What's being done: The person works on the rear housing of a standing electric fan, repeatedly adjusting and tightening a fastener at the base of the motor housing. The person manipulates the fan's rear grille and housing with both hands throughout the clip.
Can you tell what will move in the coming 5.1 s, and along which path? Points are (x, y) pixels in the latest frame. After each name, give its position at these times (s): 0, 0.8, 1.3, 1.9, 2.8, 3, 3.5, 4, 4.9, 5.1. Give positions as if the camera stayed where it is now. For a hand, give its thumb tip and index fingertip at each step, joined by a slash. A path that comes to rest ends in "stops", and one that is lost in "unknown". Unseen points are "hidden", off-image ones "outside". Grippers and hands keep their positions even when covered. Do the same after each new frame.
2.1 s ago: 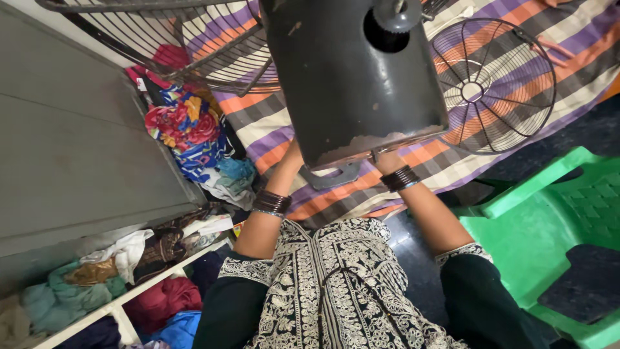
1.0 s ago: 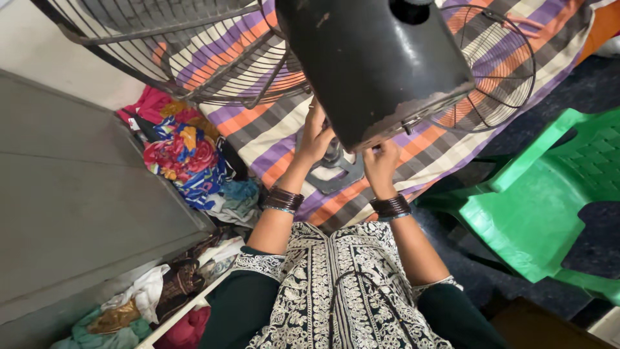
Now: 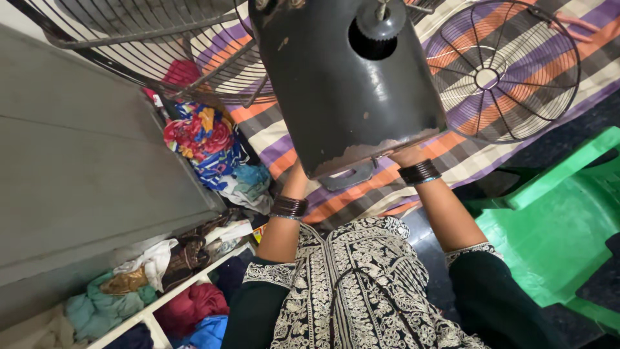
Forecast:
black standing fan: (349, 87) (355, 91) (361, 94) (377, 81) (373, 75) (360, 80) (357, 81) (360, 78) (400, 55) (409, 57)
left hand: (332, 134)/(342, 134) (334, 133)/(344, 133) (334, 129)/(340, 119) (334, 129)/(336, 106) (339, 131)/(337, 104) (332, 128)/(332, 110) (343, 129)/(351, 122) (342, 124)/(350, 117) (342, 131)/(340, 91) (339, 132)/(341, 94)
right hand: (378, 134)/(383, 135) (379, 125)/(381, 122) (380, 126)/(380, 120) (362, 155)/(364, 152) (373, 145)/(369, 146) (370, 144)/(369, 142) (378, 143)/(373, 140) (383, 137)/(379, 135) (348, 152)/(340, 145) (335, 151)/(333, 145)

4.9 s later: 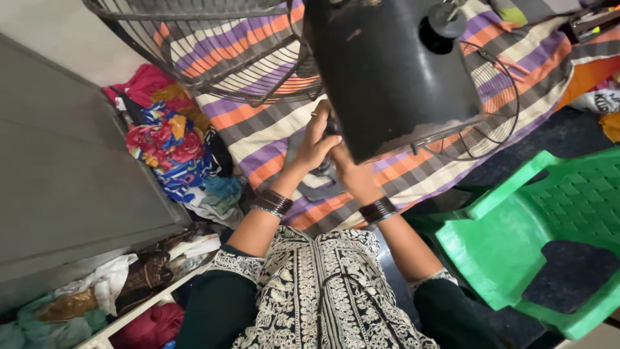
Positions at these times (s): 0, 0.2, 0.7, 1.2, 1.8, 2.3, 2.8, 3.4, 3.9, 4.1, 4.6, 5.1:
black standing fan: (392, 73) (394, 76) (387, 72) (385, 74) (381, 75) (384, 79) (381, 81) (381, 89) (371, 93) (367, 92) (370, 87) (388, 82)
left hand: (339, 138)/(338, 101) (338, 139)/(339, 104) (336, 126)/(339, 105) (334, 126)/(339, 104) (331, 127)/(336, 101) (329, 130)/(334, 103) (328, 132)/(333, 103) (324, 132)/(334, 114) (317, 126)/(325, 111) (314, 122)/(326, 114) (319, 126)/(327, 109) (331, 127)/(335, 98)
right hand: (340, 160)/(334, 154) (328, 159)/(327, 153) (355, 152)/(355, 144) (350, 145)/(355, 138) (353, 153)/(354, 154) (349, 155)/(347, 153) (359, 139)/(348, 143) (359, 152)/(360, 151) (352, 152)/(362, 154) (354, 152)/(361, 155) (348, 162)/(351, 164) (357, 142)/(351, 141)

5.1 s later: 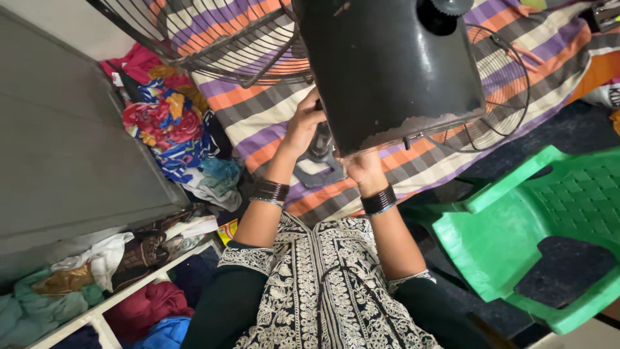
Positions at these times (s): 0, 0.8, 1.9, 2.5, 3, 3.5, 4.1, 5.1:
black standing fan: (389, 68) (402, 47) stops
small dark metal hand tool: hidden hidden hidden hidden (375, 162) (381, 180) (388, 175) hidden
left hand: (328, 114)/(333, 84) (400, 164)/(406, 152) (402, 148)/(405, 131) (377, 149)/(377, 142) (335, 106)/(331, 84) (333, 125)/(334, 108) (369, 156)/(370, 158) (384, 150)/(390, 139)
right hand: (355, 131)/(349, 130) (412, 150)/(408, 157) (378, 138)/(382, 143) (381, 137)/(379, 138) (358, 153)/(361, 154) (364, 161)/(374, 160) (367, 163)/(373, 161) (403, 149)/(400, 153)

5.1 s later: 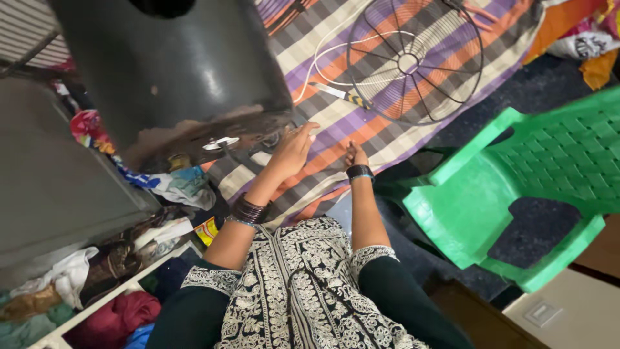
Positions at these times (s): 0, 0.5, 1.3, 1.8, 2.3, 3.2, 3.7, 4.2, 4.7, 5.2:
black standing fan: (179, 68) (179, 68) (179, 68) (179, 68) (179, 68) (179, 68) (179, 68) outside outside outside
small dark metal hand tool: hidden hidden hidden hidden (337, 152) (298, 177) (301, 171) (287, 165) (285, 166) (280, 169)
left hand: (312, 138)/(317, 126) (294, 127)/(307, 99) (313, 113)/(321, 94) (322, 126)/(329, 115) (301, 152)/(306, 138) (260, 163)/(261, 158) (221, 161)/(208, 162) (214, 135)/(206, 133) (238, 139)/(237, 127) (237, 127)/(232, 122)
right hand: (352, 132)/(350, 136) (337, 108)/(339, 114) (313, 84)/(313, 71) (303, 111)/(302, 111) (317, 145)/(320, 140) (273, 164)/(274, 159) (279, 153)/(283, 151) (262, 139)/(269, 142) (262, 139)/(269, 140) (254, 133)/(264, 134)

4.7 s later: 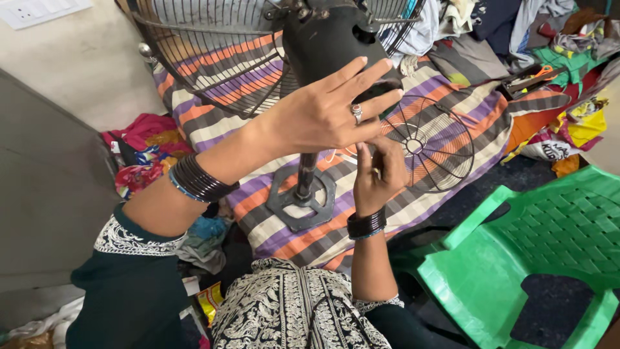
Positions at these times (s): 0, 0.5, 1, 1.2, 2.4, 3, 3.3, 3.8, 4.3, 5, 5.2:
black standing fan: (334, 48) (337, 51) (338, 52) (341, 51) (307, 51) (306, 53) (304, 54) (294, 52) (287, 44) (286, 50) (280, 51)
small dark metal hand tool: (378, 162) (379, 160) (377, 154) (374, 153) (357, 148) (356, 149) (356, 150) (352, 142) (349, 137) (348, 148) (348, 151)
left hand: (366, 121)/(365, 114) (365, 113)/(362, 110) (368, 113)/(358, 108) (367, 113)/(363, 109) (410, 83)/(402, 65) (382, 64)/(399, 60) (380, 71)/(388, 73) (369, 58)/(372, 66) (365, 43)/(364, 37) stops
right hand: (360, 140)/(368, 139) (361, 130)/(372, 130) (363, 126)/(373, 126) (362, 129)/(368, 126) (357, 123)/(361, 121) (353, 119)/(355, 124) (355, 131)/(355, 132) (347, 123)/(353, 126) (344, 117)/(351, 115) (339, 131)/(349, 130) (338, 137)/(351, 127)

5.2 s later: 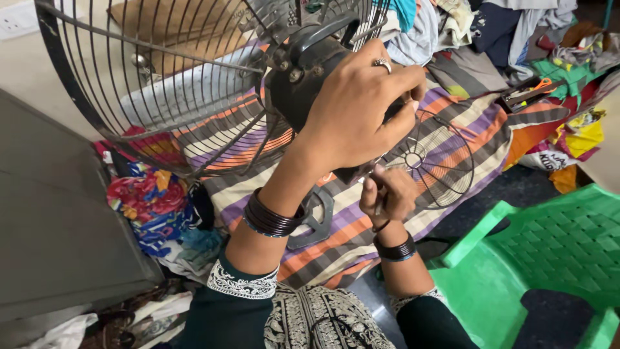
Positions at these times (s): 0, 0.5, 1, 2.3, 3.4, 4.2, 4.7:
black standing fan: (320, 95) (316, 98) (319, 91) (333, 97) (322, 94) stops
small dark metal hand tool: (381, 192) (379, 200) (381, 176) (419, 187) (404, 171) (403, 179) (397, 182)
left hand: (414, 105)/(412, 93) (414, 102)/(413, 92) (407, 98)/(414, 90) (420, 85)/(421, 73) (415, 86)/(413, 72) stops
right hand: (369, 177)/(384, 168) (374, 184)/(373, 173) (381, 183)/(383, 164) (407, 182)/(413, 172) (411, 171)/(401, 168) (394, 164)/(397, 161) (387, 169)/(393, 166)

